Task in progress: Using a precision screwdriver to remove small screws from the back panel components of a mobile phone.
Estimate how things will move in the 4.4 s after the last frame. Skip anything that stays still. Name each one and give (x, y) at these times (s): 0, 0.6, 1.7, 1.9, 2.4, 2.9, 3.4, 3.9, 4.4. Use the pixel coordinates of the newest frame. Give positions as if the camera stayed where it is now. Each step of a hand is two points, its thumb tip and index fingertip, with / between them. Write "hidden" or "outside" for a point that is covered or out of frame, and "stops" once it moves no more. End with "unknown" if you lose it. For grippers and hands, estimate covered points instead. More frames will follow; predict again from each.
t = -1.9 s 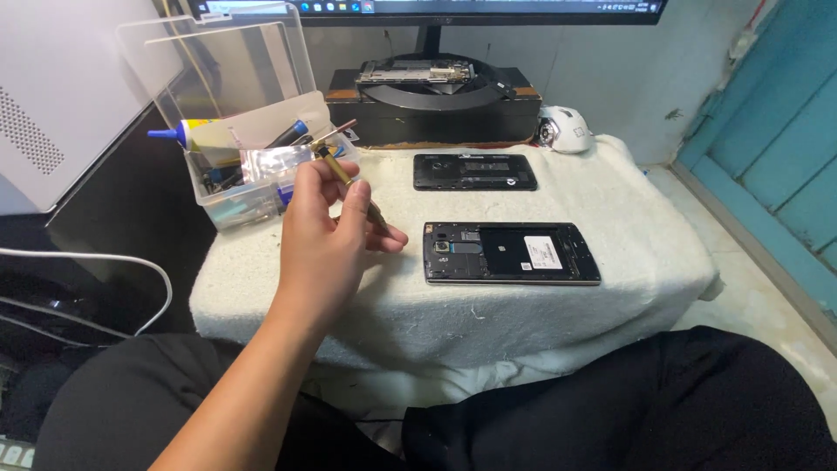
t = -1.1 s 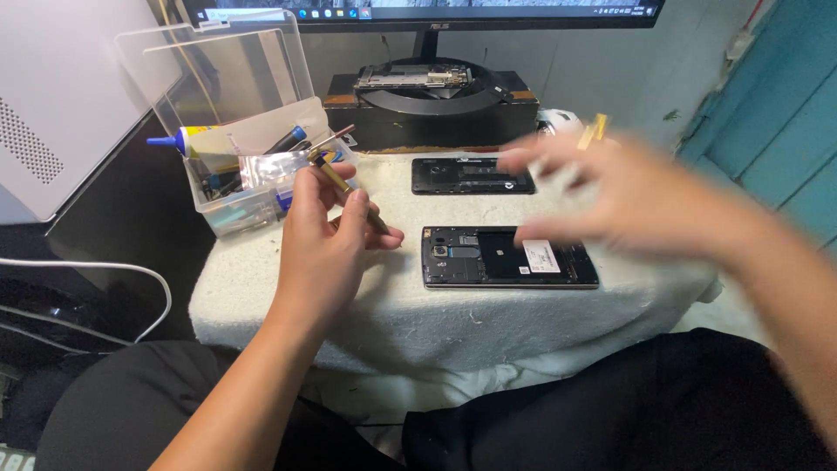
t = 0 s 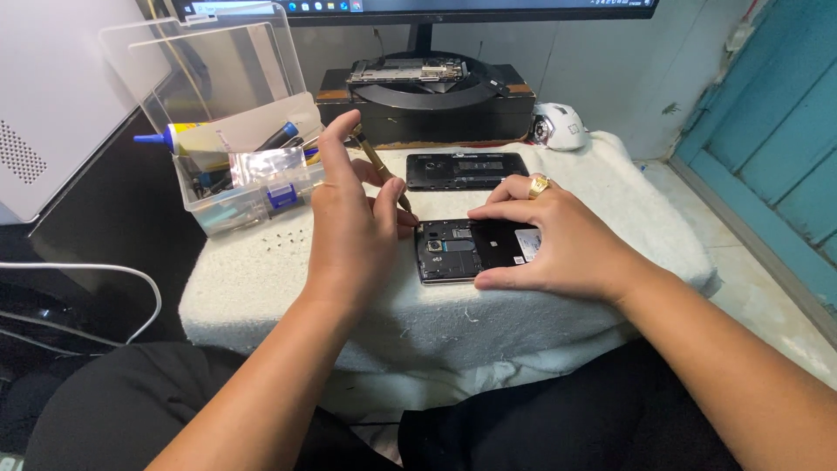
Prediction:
gold precision screwdriver: (385, 173) (406, 172) (406, 172) (401, 172) (407, 171) (408, 173) (410, 172) (401, 169) (232, 174)
left hand: (393, 184)/(358, 117) (410, 191)/(399, 110) (407, 193)/(394, 109) (409, 192)/(392, 111) (407, 190)/(400, 111) (415, 189)/(404, 114) (413, 190)/(406, 110) (410, 193)/(391, 105) (270, 183)/(246, 173)
right hand: (479, 284)/(467, 221) (478, 279)/(467, 222) (499, 226)/(481, 221) stops

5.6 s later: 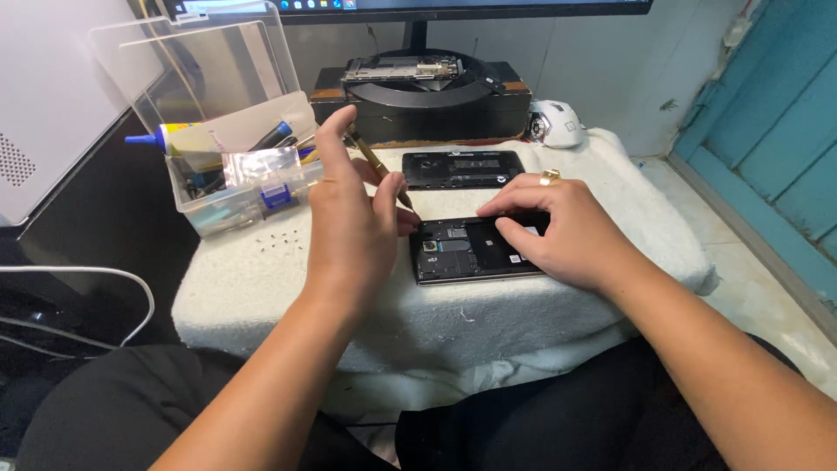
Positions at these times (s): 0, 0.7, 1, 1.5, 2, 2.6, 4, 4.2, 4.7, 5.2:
gold precision screwdriver: (379, 169) (420, 167) (424, 160) (421, 160) (416, 162) (406, 166) (237, 141) (374, 157) (397, 179) (407, 179)
left hand: (392, 178)/(356, 113) (414, 184)/(431, 111) (422, 177)/(436, 102) (415, 183)/(428, 100) (412, 183)/(421, 101) (416, 194)/(399, 100) (264, 152)/(237, 128) (399, 175)/(345, 94) (408, 191)/(378, 127) (415, 195)/(396, 127)

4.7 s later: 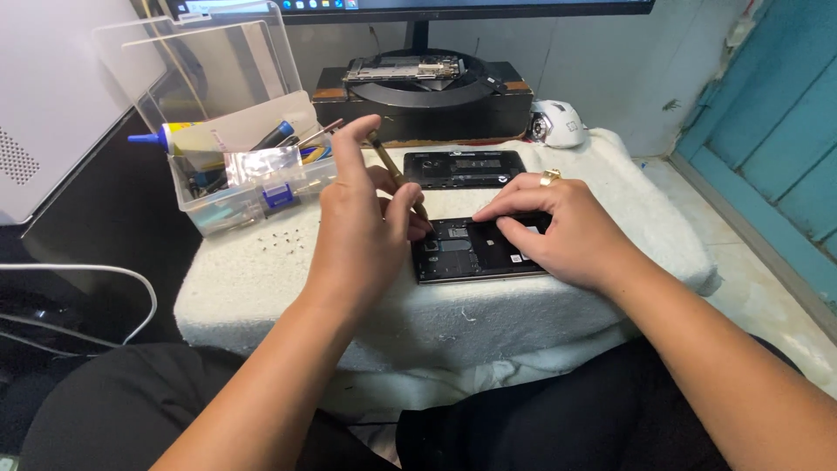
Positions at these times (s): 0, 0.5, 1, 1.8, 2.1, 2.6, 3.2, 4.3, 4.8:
gold precision screwdriver: (398, 178) (408, 178) (444, 174) (435, 174) (437, 175) (437, 175) (432, 175) (224, 171) (220, 198)
left hand: (409, 190)/(379, 127) (416, 194)/(397, 126) (432, 194)/(460, 114) (430, 204)/(444, 110) (426, 199)/(444, 108) (429, 199)/(443, 109) (434, 197)/(437, 115) (245, 174)/(224, 169) (235, 192)/(214, 193)

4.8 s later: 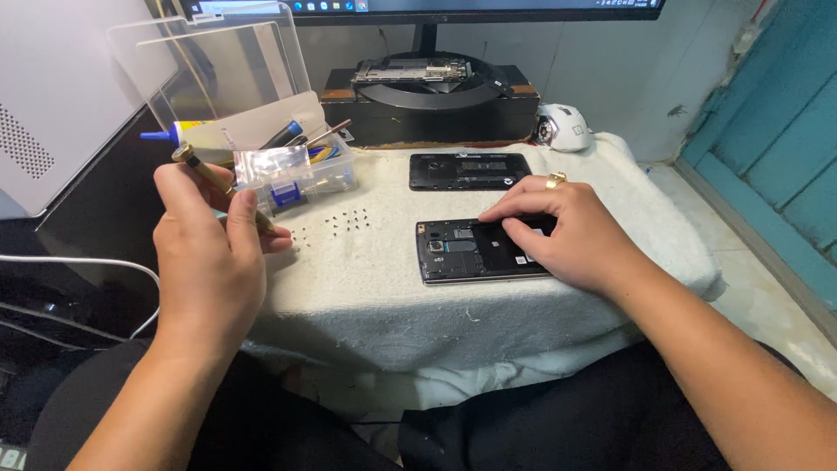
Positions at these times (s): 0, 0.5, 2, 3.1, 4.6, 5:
gold precision screwdriver: (230, 195) (186, 179) (439, 170) (479, 165) (469, 166) (456, 162)
left hand: (244, 189)/(224, 189) (197, 167)/(173, 171) (447, 173)/(429, 119) (479, 189)/(497, 117) (475, 192)/(478, 107) (464, 181)/(455, 98)

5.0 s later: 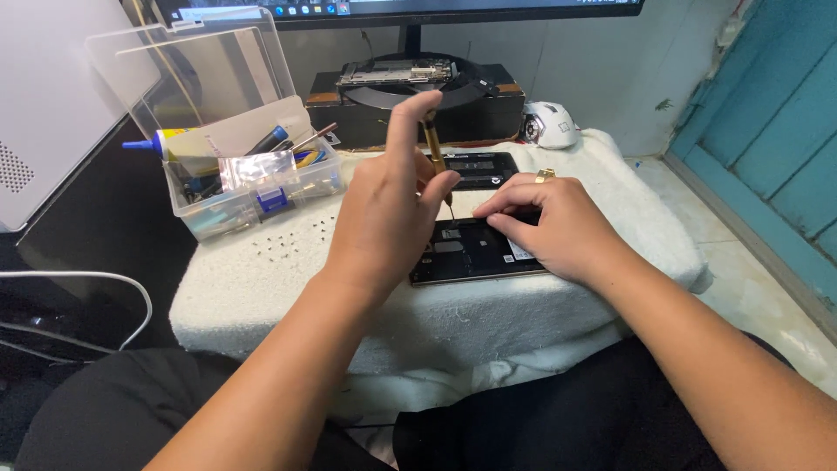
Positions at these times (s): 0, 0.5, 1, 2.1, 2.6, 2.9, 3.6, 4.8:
gold precision screwdriver: (439, 164) (193, 207) (184, 213) (432, 197) (468, 188) (470, 188) (468, 187) (205, 206)
left hand: (448, 182)/(435, 100) (219, 207)/(187, 201) (203, 211)/(177, 210) (438, 205)/(423, 146) (477, 209)/(488, 143) (479, 207)/(490, 133) (458, 211)/(484, 125) (223, 210)/(197, 198)

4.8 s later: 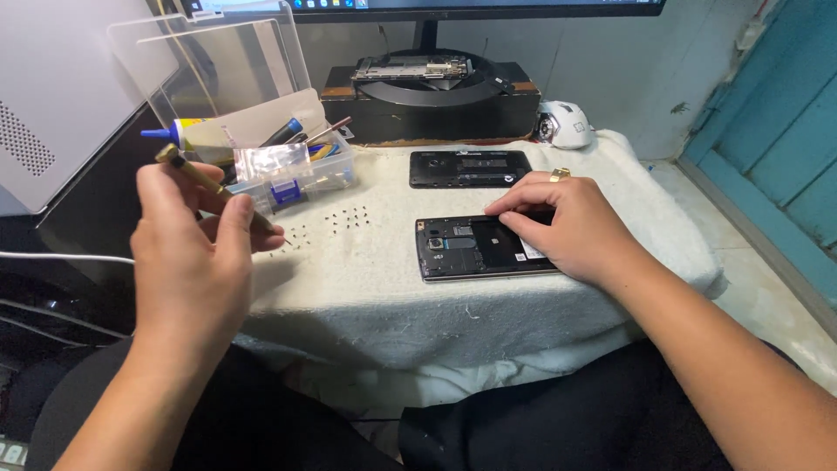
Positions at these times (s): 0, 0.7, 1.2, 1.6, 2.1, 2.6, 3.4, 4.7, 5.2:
gold precision screwdriver: (222, 194) (213, 171) (391, 211) (407, 211) (432, 212) (422, 209) (413, 212) (258, 154) (429, 190)
left hand: (240, 198)/(215, 186) (229, 170)/(205, 166) (401, 216)/(370, 152) (409, 220)/(403, 150) (427, 233)/(453, 155) (419, 228)/(432, 143) (422, 241)/(411, 143) (258, 137)/(255, 138) (428, 206)/(433, 198)
right hand: (501, 214)/(487, 217) (502, 215)/(488, 217) (502, 215)/(487, 217) (503, 215)/(487, 217) (501, 215)/(486, 216) (502, 214)/(487, 216) (501, 214)/(487, 217) (503, 215)/(489, 217) (499, 187)/(497, 150)

